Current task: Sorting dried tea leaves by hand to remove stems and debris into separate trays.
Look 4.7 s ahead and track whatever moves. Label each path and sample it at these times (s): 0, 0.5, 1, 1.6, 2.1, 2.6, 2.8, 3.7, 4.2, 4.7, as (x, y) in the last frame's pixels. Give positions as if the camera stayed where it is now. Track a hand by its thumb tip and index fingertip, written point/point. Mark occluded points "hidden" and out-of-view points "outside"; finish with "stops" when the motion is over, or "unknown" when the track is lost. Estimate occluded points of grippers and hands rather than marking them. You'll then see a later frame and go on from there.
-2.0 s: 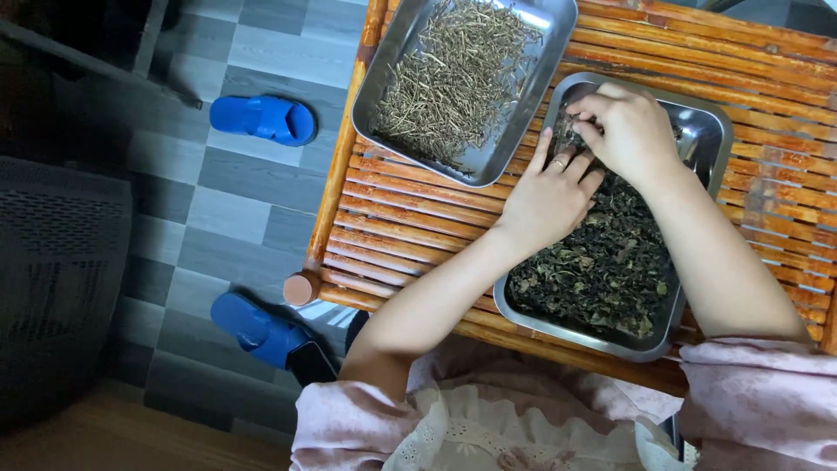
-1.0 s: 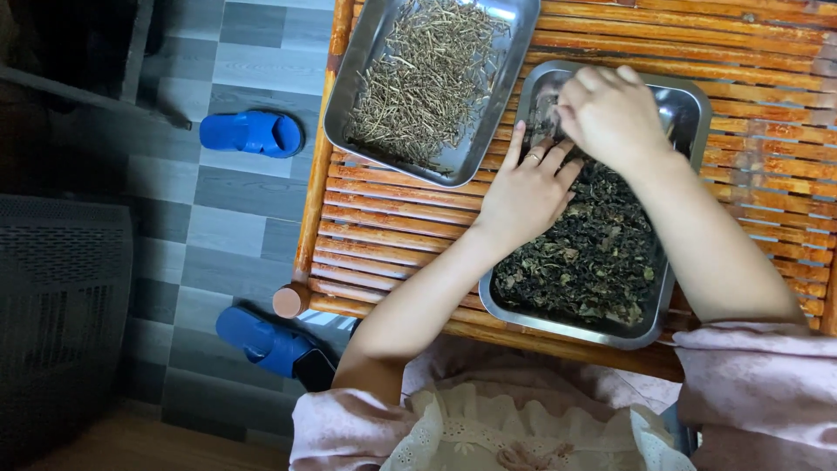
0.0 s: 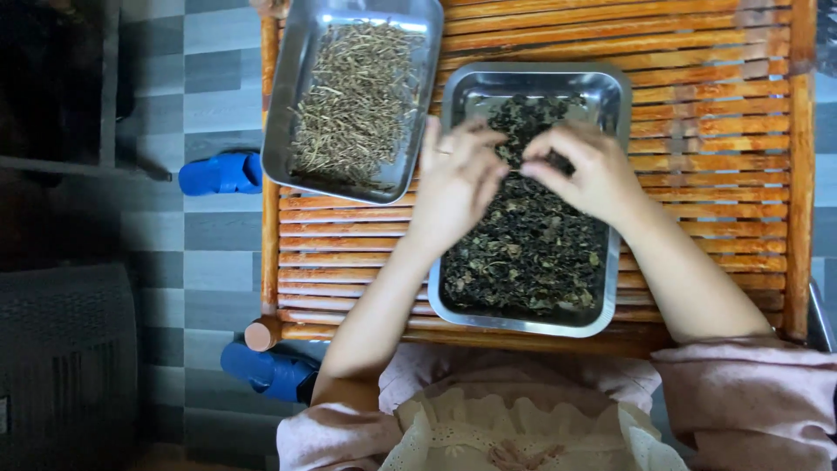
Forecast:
left hand: (506, 166)/(496, 169) (503, 178)/(509, 170) (488, 188)/(493, 197) (481, 179)/(492, 181) (492, 178)/(498, 177) (500, 189)/(501, 182) (500, 190)/(497, 183) (514, 174)/(510, 172) (394, 128)/(397, 130) (516, 188)/(507, 152)
right hand: (528, 162)/(528, 158) (528, 167)/(525, 165) (531, 165)/(524, 159) (514, 174)/(515, 171) (513, 178)/(519, 178) (528, 159)/(527, 153) (514, 185)/(519, 178) (513, 174)/(514, 176) (552, 145)/(538, 116) (570, 144)/(549, 146)

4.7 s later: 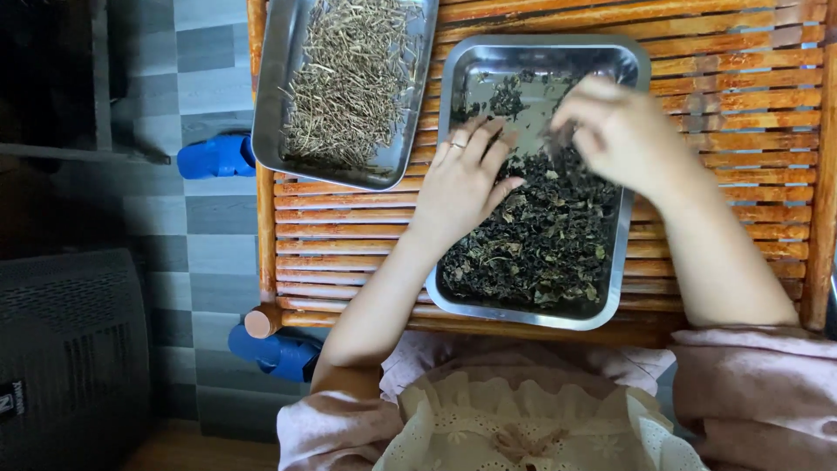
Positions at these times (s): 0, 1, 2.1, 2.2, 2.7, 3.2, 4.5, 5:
left hand: (519, 174)/(510, 134) (540, 206)/(543, 187) (461, 76)/(469, 68) (466, 69)/(475, 59) (469, 100)/(476, 80) (345, 69)/(355, 61) (495, 121)/(498, 109) (519, 138)/(520, 126)
right hand: (579, 125)/(556, 128) (509, 94)/(477, 85) (580, 88)/(571, 87) (609, 89)/(599, 90) (579, 115)/(573, 105) (563, 137)/(542, 121) (549, 69)/(560, 68) (534, 131)/(530, 133)

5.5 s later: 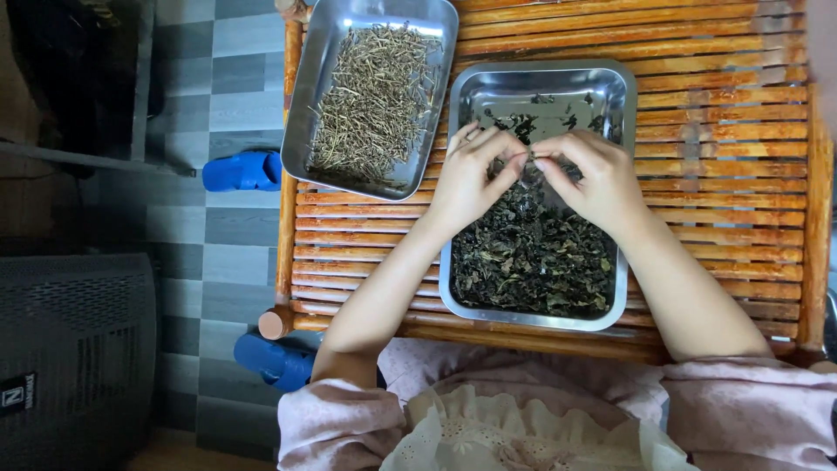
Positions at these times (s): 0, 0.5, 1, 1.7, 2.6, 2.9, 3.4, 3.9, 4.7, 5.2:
left hand: (528, 162)/(525, 161) (438, 119)/(453, 125) (443, 126)/(456, 126) (497, 179)/(507, 190) (509, 183)/(518, 187) (503, 178)/(514, 177) (505, 187)/(518, 184) (509, 182)/(514, 191) (506, 190)/(527, 210) (481, 147)/(502, 145)
right hand: (543, 155)/(536, 154) (603, 115)/(603, 118) (593, 148)/(583, 131) (579, 183)/(557, 184) (551, 184)/(538, 174) (557, 166)/(539, 165) (557, 173)/(536, 164) (559, 171)/(538, 163) (610, 148)/(587, 142) (563, 176)/(543, 160)

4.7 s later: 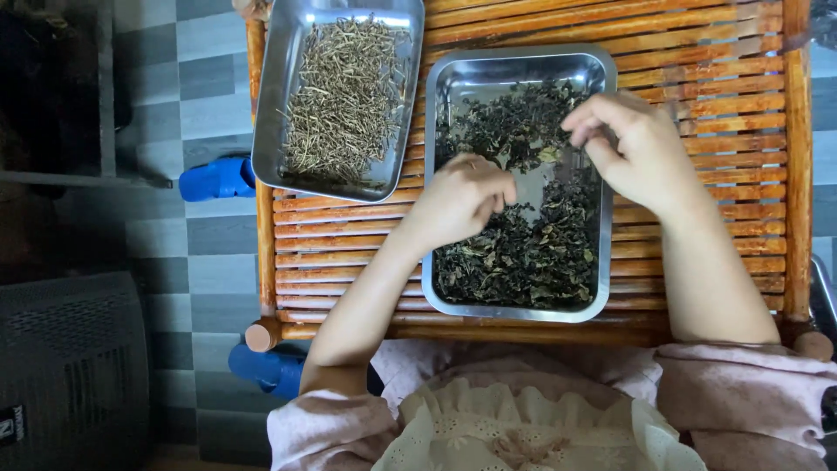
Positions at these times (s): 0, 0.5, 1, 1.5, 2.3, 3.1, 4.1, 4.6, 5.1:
left hand: (486, 189)/(507, 208) (457, 146)/(478, 143) (470, 158)/(474, 167) (476, 163)/(488, 146) (504, 164)/(505, 158) (503, 166)/(501, 166) (377, 104)/(378, 96) (496, 175)/(496, 147) (486, 162)/(478, 156)
right hand: (587, 138)/(564, 134) (543, 169)/(521, 154) (538, 167)/(528, 162) (520, 163)/(517, 151) (515, 162)/(519, 159) (519, 156)/(521, 159) (547, 131)/(546, 127) (560, 147)/(542, 150) (543, 145)/(513, 119)

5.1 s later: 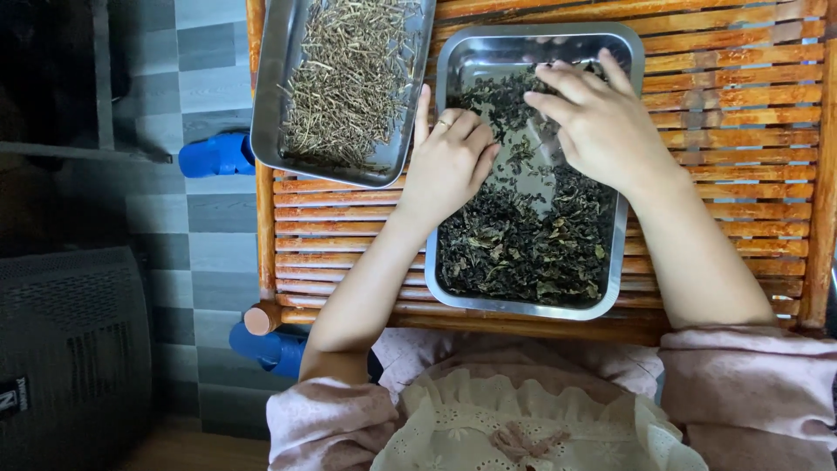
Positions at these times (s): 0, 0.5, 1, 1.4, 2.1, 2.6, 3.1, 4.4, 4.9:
left hand: (497, 144)/(488, 138) (506, 160)/(511, 137) (507, 166)/(516, 152) (499, 146)/(503, 138) (480, 145)/(499, 144) (477, 152)/(498, 152) (480, 151)/(499, 152) (508, 153)/(492, 120) (501, 156)/(486, 145)
right hand: (558, 128)/(528, 98) (565, 114)/(540, 104) (555, 125)/(526, 90) (557, 119)/(530, 77) (546, 115)/(518, 74) (536, 109)/(508, 81) (524, 90)/(524, 86) (612, 106)/(579, 75) (605, 105)/(579, 80)

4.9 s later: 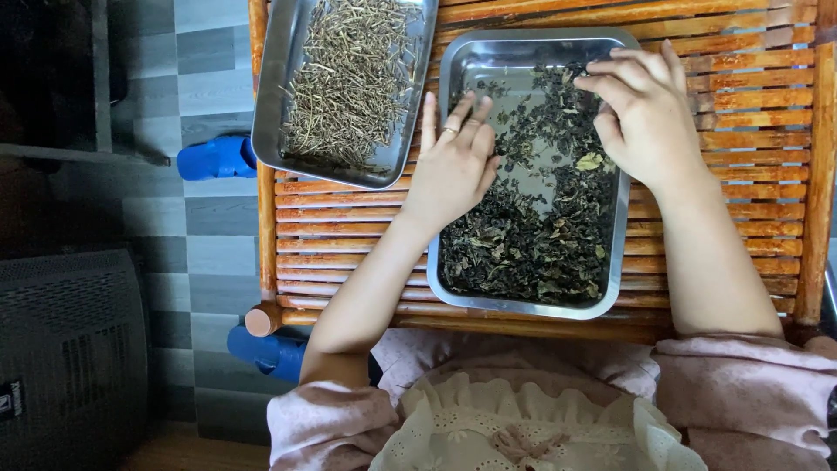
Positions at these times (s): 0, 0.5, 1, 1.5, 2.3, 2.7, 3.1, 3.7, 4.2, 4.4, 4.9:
pile of dark dried tea leaves: (530, 222) (527, 221) (525, 226) (521, 224) (513, 226) (526, 220) (530, 221) (527, 217) (525, 223) stops
left hand: (502, 157)/(487, 147) (458, 116)/(451, 81) (447, 132)/(456, 117) (455, 134)/(455, 109) (464, 130)/(458, 97) (462, 135)/(459, 120) (480, 144)/(487, 127) (471, 148)/(488, 128) (478, 149)/(496, 118) (477, 148)/(494, 122) (482, 154)/(490, 130)
right hand: (603, 107)/(578, 83) (597, 99)/(575, 81) (489, 93)/(487, 85) (471, 87)/(476, 87) (387, 110)/(385, 109) (534, 81)/(520, 71) (563, 117)/(532, 105) (635, 70)/(596, 54) (551, 140)/(517, 98) (533, 140)/(505, 102) (525, 136)/(529, 127)

